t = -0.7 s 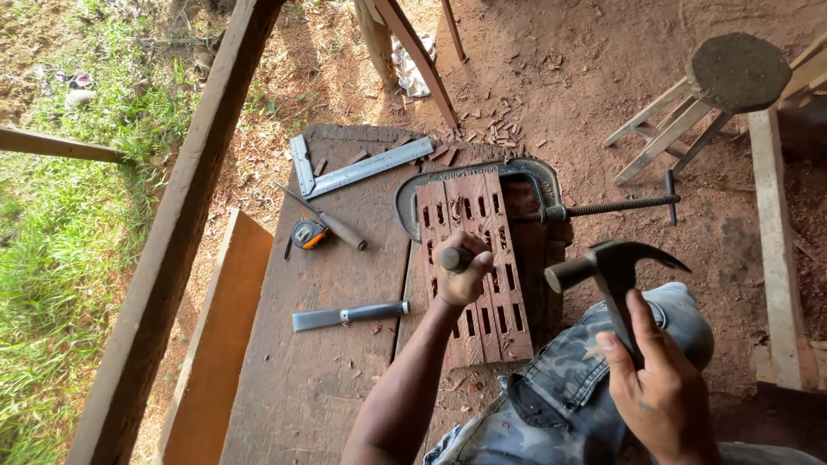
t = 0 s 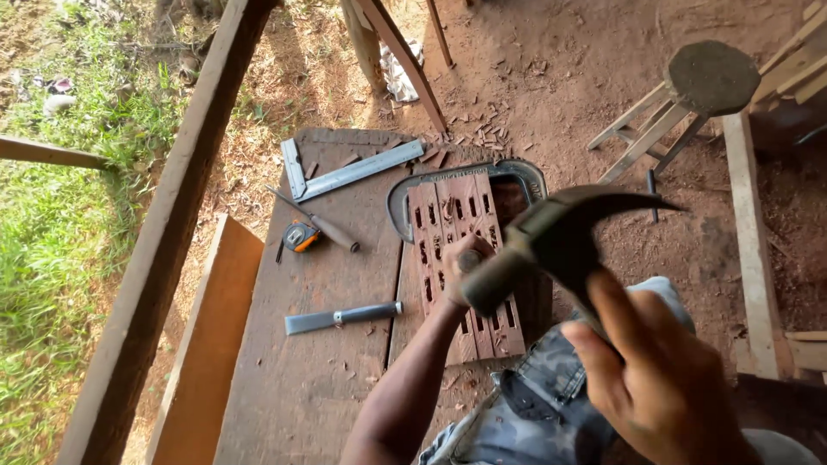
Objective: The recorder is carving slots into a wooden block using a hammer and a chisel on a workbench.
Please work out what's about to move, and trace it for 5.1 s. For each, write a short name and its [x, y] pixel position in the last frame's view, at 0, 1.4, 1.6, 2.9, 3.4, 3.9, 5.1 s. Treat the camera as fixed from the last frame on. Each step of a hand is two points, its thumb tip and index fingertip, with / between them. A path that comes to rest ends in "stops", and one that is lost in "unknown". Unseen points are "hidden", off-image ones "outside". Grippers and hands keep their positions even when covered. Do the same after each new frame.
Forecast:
claw hammer: [581, 278] [636, 288] [637, 291] hidden hidden hidden [666, 320]
chisel with a round wooden handle: [468, 261] [475, 214] [465, 236] [564, 288] [538, 276] [523, 273] [472, 278]
left hand: [505, 260]/[490, 265] [481, 204]/[489, 211] [477, 219]/[487, 215] [593, 290]/[582, 273] [565, 267]/[549, 267] [550, 273]/[538, 263] [505, 269]/[492, 247]
right hand: [567, 337]/[576, 275] [623, 321]/[650, 277] [625, 322]/[651, 279] unknown

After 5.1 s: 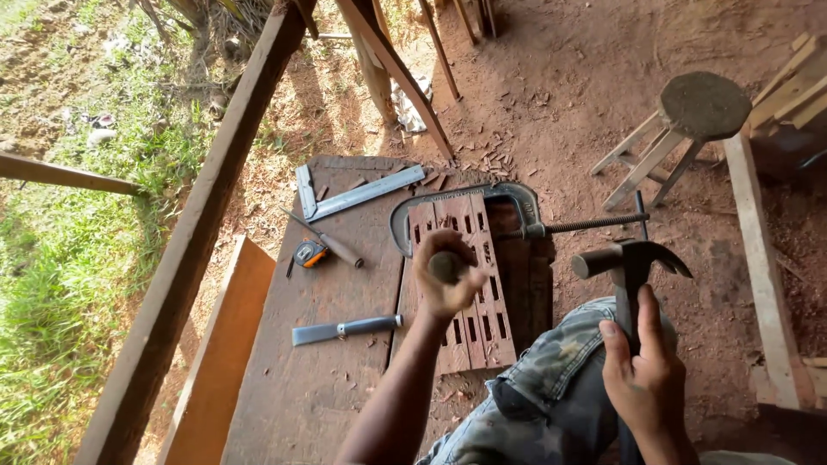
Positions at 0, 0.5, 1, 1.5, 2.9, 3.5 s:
claw hammer: [629, 307] [634, 300] [630, 307] [478, 299] [628, 286] [624, 286]
chisel with a round wooden handle: [447, 267] [435, 262] [431, 273] hidden [474, 216] [463, 216]
left hand: [474, 258]/[467, 240] [447, 249]/[446, 253] [440, 260]/[441, 258] [459, 263]/[457, 263] [492, 197]/[483, 197] [467, 198]/[472, 212]
right hand: [608, 330]/[644, 290] [611, 330]/[647, 294] [606, 333]/[642, 298] [487, 324]/[462, 277] [615, 313]/[642, 272] [608, 316]/[638, 278]

